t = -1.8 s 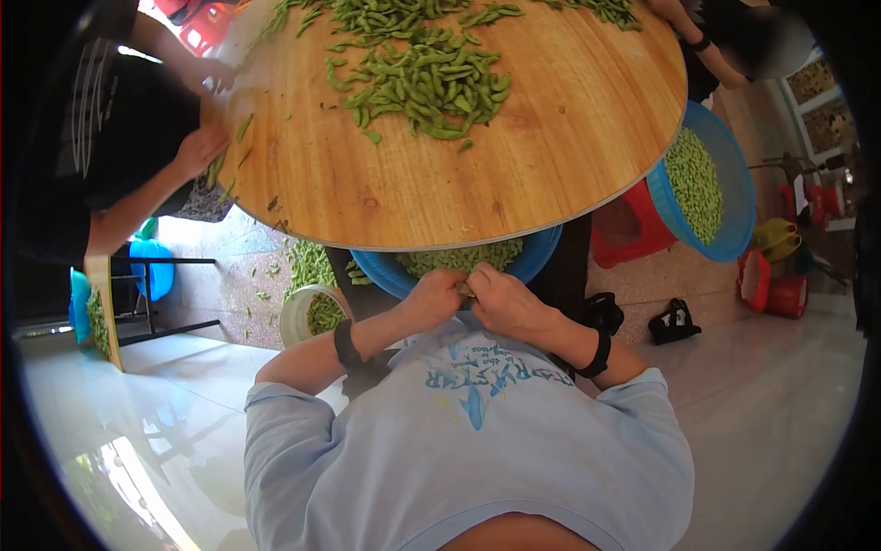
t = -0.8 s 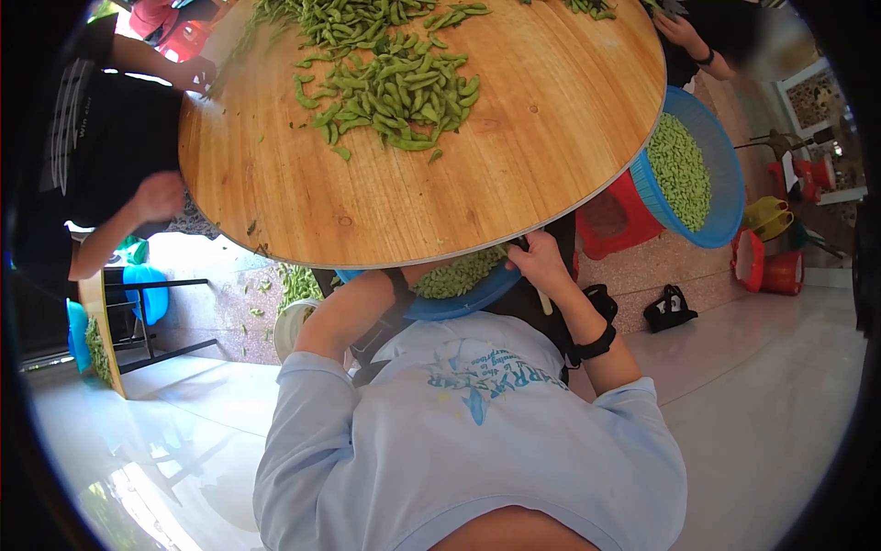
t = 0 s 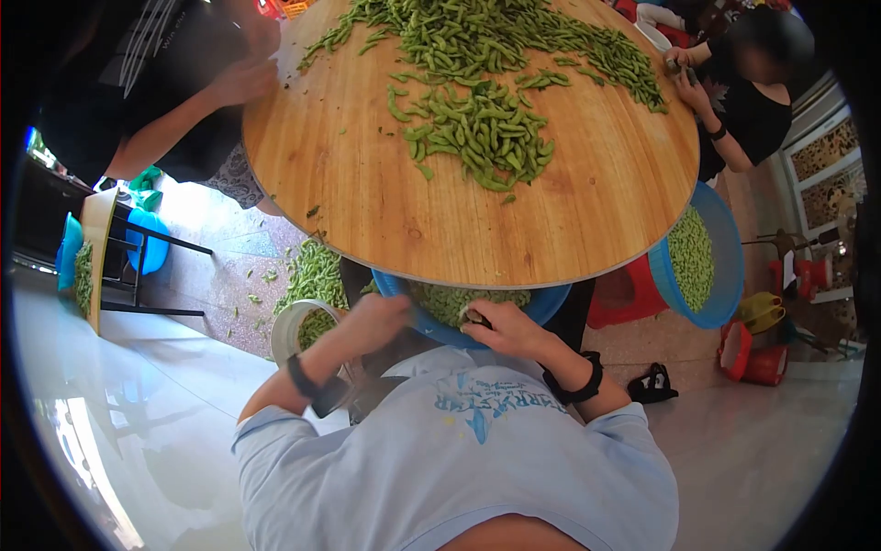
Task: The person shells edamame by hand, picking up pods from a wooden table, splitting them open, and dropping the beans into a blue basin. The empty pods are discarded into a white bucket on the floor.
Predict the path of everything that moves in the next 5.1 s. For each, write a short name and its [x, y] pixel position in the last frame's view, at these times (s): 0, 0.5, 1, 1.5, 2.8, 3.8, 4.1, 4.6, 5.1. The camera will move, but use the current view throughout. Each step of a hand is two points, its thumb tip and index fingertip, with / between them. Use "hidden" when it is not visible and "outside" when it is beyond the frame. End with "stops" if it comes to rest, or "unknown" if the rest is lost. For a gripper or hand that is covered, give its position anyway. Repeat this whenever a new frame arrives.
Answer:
small knife with cream handle: [476, 318] [518, 333] [525, 311] [523, 322] [524, 308] [529, 316] [515, 322] [511, 324] [528, 289]
green edamame pod: hidden hidden [491, 204] [494, 249] [469, 288] hidden hidden hidden hidden
green edamame pod: hidden hidden hidden hidden hidden [446, 195] [489, 253] [486, 263] [501, 271]
left hand: [406, 318]/[404, 311] [467, 202]/[482, 193] [473, 216]/[477, 203] [485, 264]/[489, 252] [456, 300]/[450, 294] [449, 207]/[448, 201] [481, 257]/[476, 233] [476, 264]/[469, 238] [494, 274]/[494, 249]
right hand: [468, 331]/[471, 319] [506, 293]/[487, 284] [525, 256]/[510, 235] [514, 269]/[494, 244] [509, 307]/[511, 284] [523, 273]/[504, 246] [508, 272]/[486, 245] [501, 280]/[483, 258] [503, 289]/[507, 264]

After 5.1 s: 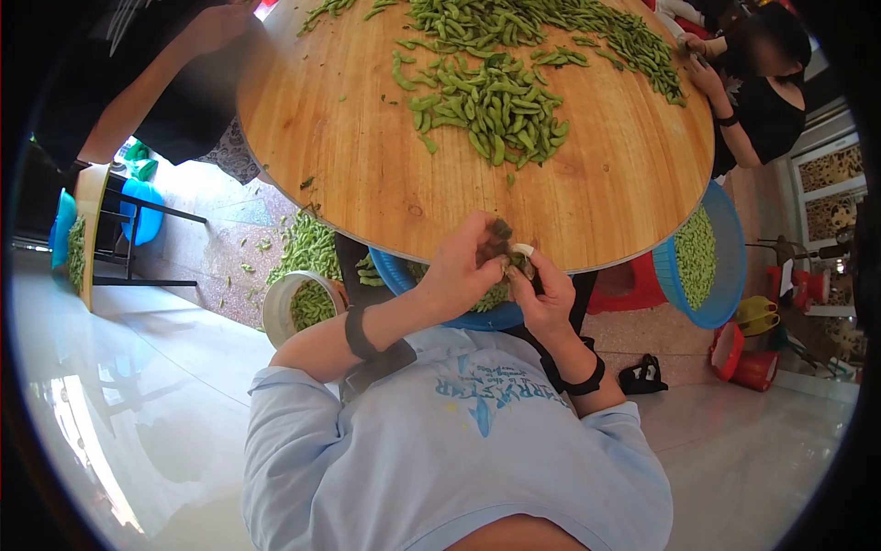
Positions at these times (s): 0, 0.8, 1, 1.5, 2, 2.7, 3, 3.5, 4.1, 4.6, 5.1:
small knife with cream handle: [534, 278] [545, 312] [544, 301] [531, 318] [522, 320] [531, 323] [535, 329] [544, 283] [499, 306] [484, 307] [522, 283]
green edamame pod: hidden hidden [511, 184] [507, 247] [498, 249] [507, 252] [510, 253] [517, 265] [407, 286] [336, 299] hidden
left hand: [499, 261]/[500, 233] [491, 149]/[503, 144] [506, 202]/[505, 191] [495, 260]/[493, 242] [488, 262]/[492, 250] [491, 259]/[496, 253] [496, 266]/[496, 253] [509, 280]/[515, 265] [471, 314]/[474, 303] [323, 310]/[322, 300] [443, 124]/[444, 111]
right hand: [507, 276]/[513, 250] [533, 275]/[520, 253] [551, 244]/[534, 219] [534, 254]/[509, 231] [517, 270]/[495, 240] [524, 267]/[504, 246] [528, 264]/[509, 246] [520, 281]/[521, 255] [487, 303]/[487, 280] [478, 309]/[480, 293] [508, 284]/[506, 254]

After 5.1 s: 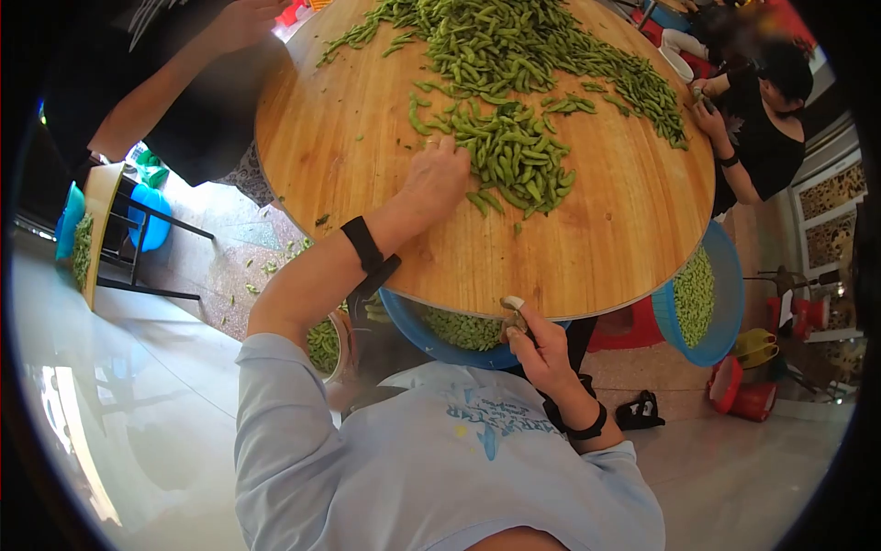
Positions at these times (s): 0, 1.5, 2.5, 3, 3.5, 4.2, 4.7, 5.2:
small knife with cream handle: [524, 331] [535, 370] [538, 316] [534, 324] [524, 333] [530, 371] [536, 365] [543, 336]
green edamame pod: hidden [512, 297] [519, 299] [513, 318] [503, 310] [506, 317] [508, 320] hidden
left hand: [456, 173]/[458, 160] [495, 312]/[496, 294] [501, 314]/[497, 311] [497, 342]/[497, 335] [503, 323]/[510, 304] [498, 316]/[503, 312] [504, 317]/[509, 315] [400, 321]/[404, 314]
right hand: [510, 331]/[510, 303] [531, 307]/[515, 290] [516, 309]/[531, 281] [524, 321]/[528, 305] [509, 332]/[508, 318] [518, 331]/[504, 303] [517, 335]/[507, 308] [529, 323]/[527, 292]

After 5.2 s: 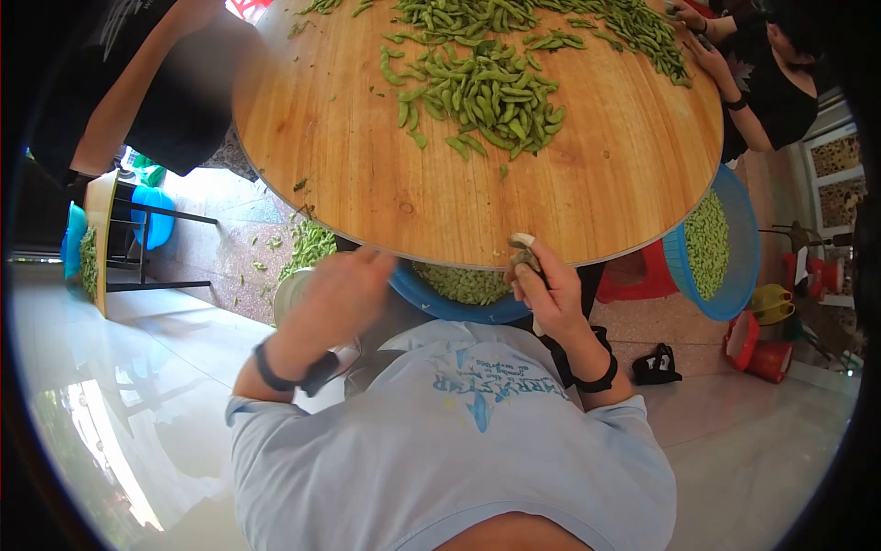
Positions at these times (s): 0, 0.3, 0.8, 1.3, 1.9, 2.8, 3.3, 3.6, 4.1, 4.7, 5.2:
small knife with cream handle: [535, 287] [535, 282] [528, 298] [521, 318] [534, 324] [526, 321] [539, 337] [543, 330] [530, 298] [526, 305] [526, 314]
green edamame pod: hidden hidden [437, 139] [505, 235] [511, 248] [509, 245] [502, 265] [507, 277] hidden hidden hidden
green edamame pod: hidden hidden hidden hidden hidden hidden hidden hidden hidden [504, 215] [504, 234]
left hand: [379, 278]/[382, 271] [403, 113]/[402, 104] [446, 153]/[443, 143] [489, 254]/[493, 236] [487, 252]/[494, 248] [498, 251]/[503, 243] [488, 269]/[507, 256] [487, 292]/[498, 251] [379, 137]/[375, 132] [491, 235]/[493, 220] [492, 247]/[494, 231]
right hand: [519, 272]/[514, 237] [520, 245]/[513, 220] [523, 245]/[509, 213] [521, 263]/[498, 224] [526, 261]/[501, 240] [518, 276]/[509, 241] [520, 287]/[511, 256] [528, 284]/[511, 254] [518, 246]/[504, 217] [527, 240]/[504, 206] [521, 253]/[498, 224]

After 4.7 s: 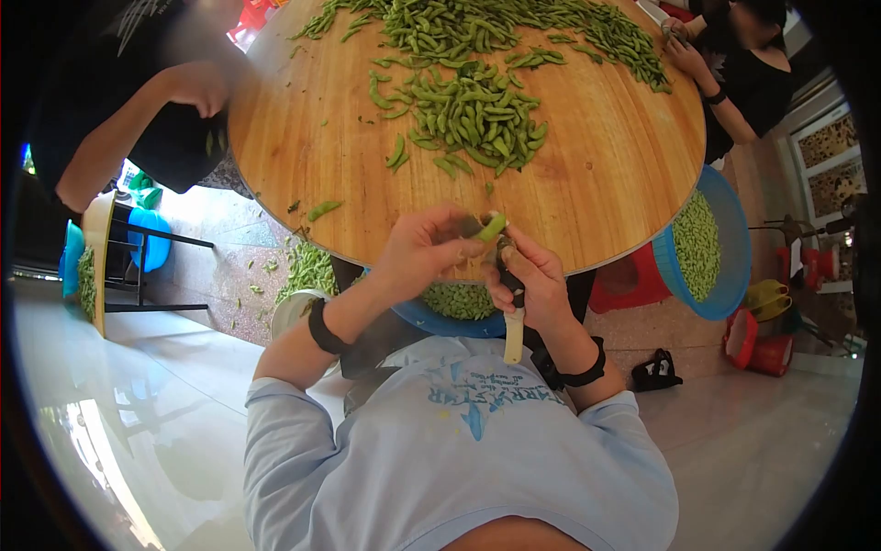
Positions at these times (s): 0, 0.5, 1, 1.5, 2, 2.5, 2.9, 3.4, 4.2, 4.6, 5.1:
small knife with cream handle: [515, 314] [515, 322] [522, 325] [519, 327] [521, 327] [522, 322] [520, 320] [513, 314] [513, 294] [504, 307] [503, 307]
green edamame pod: [490, 229] [490, 247] [496, 251] [498, 250] [498, 267] [495, 274] [488, 282] [486, 286] [483, 299] stops
left hand: [479, 249]/[480, 234] [480, 260]/[481, 245] [485, 270]/[484, 257] [485, 270]/[485, 263] [488, 290]/[485, 273] [486, 294]/[486, 289] [481, 296]/[483, 290] [476, 291]/[479, 295] [479, 299]/[482, 304] [476, 309]/[476, 298] [468, 310]/[476, 297]
right hand: [512, 251]/[489, 221] [508, 264]/[484, 238] [517, 259]/[493, 245] [517, 262]/[494, 251] [501, 280]/[499, 264] [497, 291]/[494, 269] [501, 293]/[496, 271] [497, 287]/[489, 270] [499, 299]/[495, 285] [495, 309]/[492, 296] [488, 308]/[492, 289]

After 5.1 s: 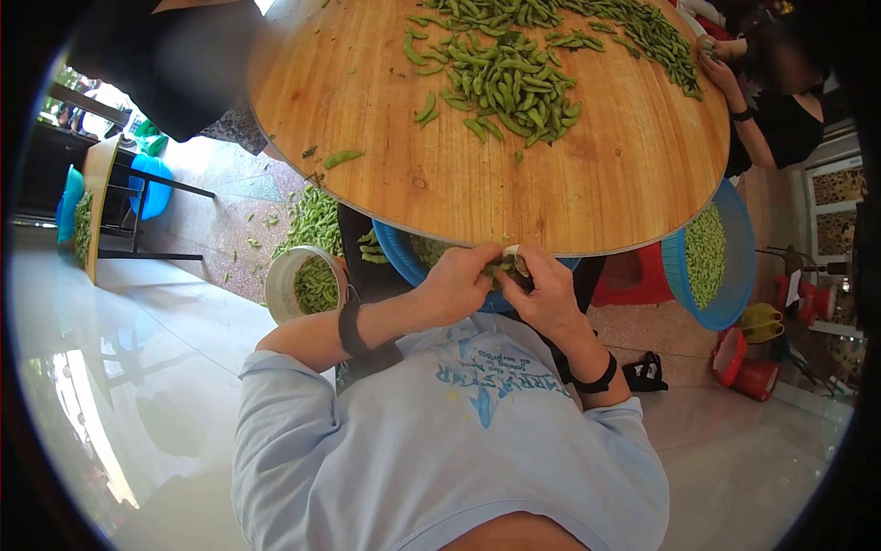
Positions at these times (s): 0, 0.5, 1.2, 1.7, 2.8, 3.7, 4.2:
small knife with cream handle: [522, 278] [518, 273] [539, 276] [533, 269] [528, 294] [541, 304] [537, 304]
green edamame pod: [340, 158] [340, 158] [340, 158] hidden [513, 212] [519, 226] [523, 223]
left hand: [484, 278]/[494, 266] [487, 284]/[494, 268] [472, 269]/[493, 258] [306, 186]/[315, 173] [498, 225]/[504, 215] [503, 237]/[507, 229] [503, 229]/[506, 229]
right hand: [506, 277]/[513, 258] [512, 270]/[519, 253] [521, 275]/[524, 259] [511, 270]/[515, 254] [530, 238]/[503, 203] [536, 236]/[517, 225] [535, 243]/[515, 223]

